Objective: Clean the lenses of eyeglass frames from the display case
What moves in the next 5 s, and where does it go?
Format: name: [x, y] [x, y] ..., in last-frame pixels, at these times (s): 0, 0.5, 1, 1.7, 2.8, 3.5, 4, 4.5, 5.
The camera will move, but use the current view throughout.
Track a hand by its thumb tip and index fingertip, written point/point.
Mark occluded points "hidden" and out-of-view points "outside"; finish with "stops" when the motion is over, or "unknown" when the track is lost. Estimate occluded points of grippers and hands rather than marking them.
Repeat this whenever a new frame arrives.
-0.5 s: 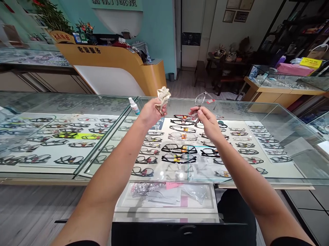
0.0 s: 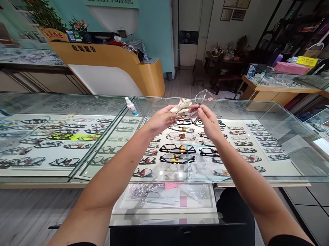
cream cleaning cloth: [181, 107] [176, 120] [177, 124] [178, 114] [188, 123] [187, 126] [188, 123] stops
round clear-rimmed eyeglasses: [200, 105] [200, 105] [192, 110] [202, 103] [195, 108] [193, 110] stops
left hand: [179, 115]/[180, 108] [182, 113]/[179, 115] [185, 119]/[180, 116] [181, 109]/[175, 109] [193, 116]/[184, 117] [197, 124]/[190, 128] [198, 125]/[195, 120] [195, 117]/[193, 119] [197, 125]/[193, 126]
right hand: [197, 108]/[189, 110] [198, 108]/[190, 109] [190, 114]/[183, 118] [198, 106]/[191, 110] [191, 112]/[183, 112] [192, 112]/[183, 114] [193, 111]/[188, 111] [192, 113]/[185, 115] [194, 111]/[190, 114]

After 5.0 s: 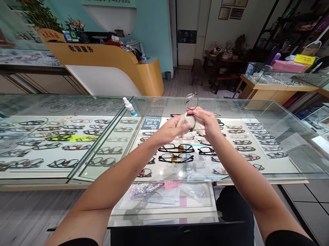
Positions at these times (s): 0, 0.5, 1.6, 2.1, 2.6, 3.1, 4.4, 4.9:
cream cleaning cloth: [186, 123] [186, 126] [185, 126] [187, 125] [187, 120] [179, 113] [178, 116] [180, 114]
round clear-rimmed eyeglasses: [191, 110] [190, 112] [189, 112] [189, 110] [193, 107] [184, 120] stops
left hand: [194, 124]/[191, 125] [195, 120]/[190, 123] [187, 115]/[185, 125] [196, 125]/[191, 122] [181, 111]/[185, 121] [175, 105]/[177, 117] [180, 108]/[176, 119] [189, 120]/[182, 115]
right hand: [192, 110]/[188, 114] [189, 113]/[183, 115] [190, 113]/[185, 115] [191, 111]/[186, 113] [195, 107]/[190, 109] [185, 118]/[183, 123] [184, 120]/[184, 127] [185, 120]/[184, 125]

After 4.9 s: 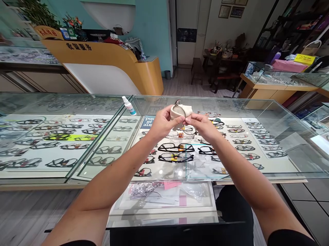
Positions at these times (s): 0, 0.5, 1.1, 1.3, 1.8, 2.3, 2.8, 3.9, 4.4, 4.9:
cream cleaning cloth: [180, 113] [181, 116] [179, 117] [181, 115] [179, 117] [157, 106] [172, 73] [143, 60] [146, 66] hidden
round clear-rimmed eyeglasses: [184, 120] [186, 120] [184, 121] [186, 120] [182, 120] [199, 102] [215, 75] [194, 37] [192, 41] [189, 43]
left hand: [189, 119]/[182, 114] [181, 109]/[179, 118] [180, 107]/[176, 119] [182, 112]/[180, 116] [183, 109]/[177, 118] [172, 100]/[172, 106] [212, 93]/[193, 55] [185, 56]/[154, 26] [180, 55]/[158, 45] unknown
right hand: [185, 119]/[184, 125] [186, 119]/[186, 125] [184, 121]/[183, 128] [188, 117]/[187, 124] [182, 123]/[181, 130] [204, 102]/[200, 110] [216, 62]/[216, 87] [211, 61]/[229, 30] [212, 57]/[226, 29] [207, 62]/[218, 36]

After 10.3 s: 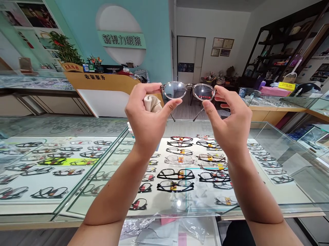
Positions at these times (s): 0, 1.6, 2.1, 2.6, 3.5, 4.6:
cream cleaning cloth: [152, 104] [158, 107] [158, 107] [162, 108] [169, 109] [171, 111]
round clear-rimmed eyeglasses: [189, 91] [185, 89] [184, 89] [183, 92] [194, 101] [200, 114]
left hand: [183, 99]/[163, 87] [195, 108]/[174, 82] [181, 105]/[153, 75] unknown
right hand: [205, 103]/[209, 86] [201, 103]/[209, 77] [203, 104]/[210, 79] [219, 98]/[214, 88] [206, 101]/[203, 98] [200, 111]/[197, 116]

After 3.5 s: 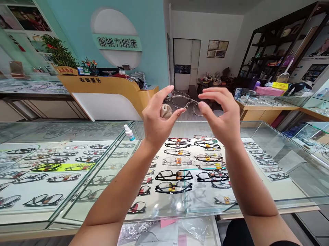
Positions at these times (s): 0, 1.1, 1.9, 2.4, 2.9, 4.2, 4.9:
cream cleaning cloth: [166, 111] [167, 113] [169, 112] hidden hidden [201, 129] [169, 141]
round clear-rimmed eyeglasses: [189, 103] [195, 116] [185, 104] [211, 137] [215, 138] hidden hidden
black eyeglasses with yellow tag: [207, 145] [207, 145] [207, 145] [207, 145] [207, 145] [201, 133] [184, 134]
left hand: [189, 111]/[173, 88] [193, 119]/[177, 96] [190, 107]/[183, 113] [205, 141]/[203, 142] [207, 148]/[207, 148] [207, 134]/[204, 135] [184, 137]/[177, 139]
right hand: [201, 103]/[198, 99] [195, 112]/[193, 117] [200, 106]/[209, 116] [223, 125]/[234, 135] [225, 124]/[229, 135] [245, 117]/[238, 130] [188, 141]/[193, 135]

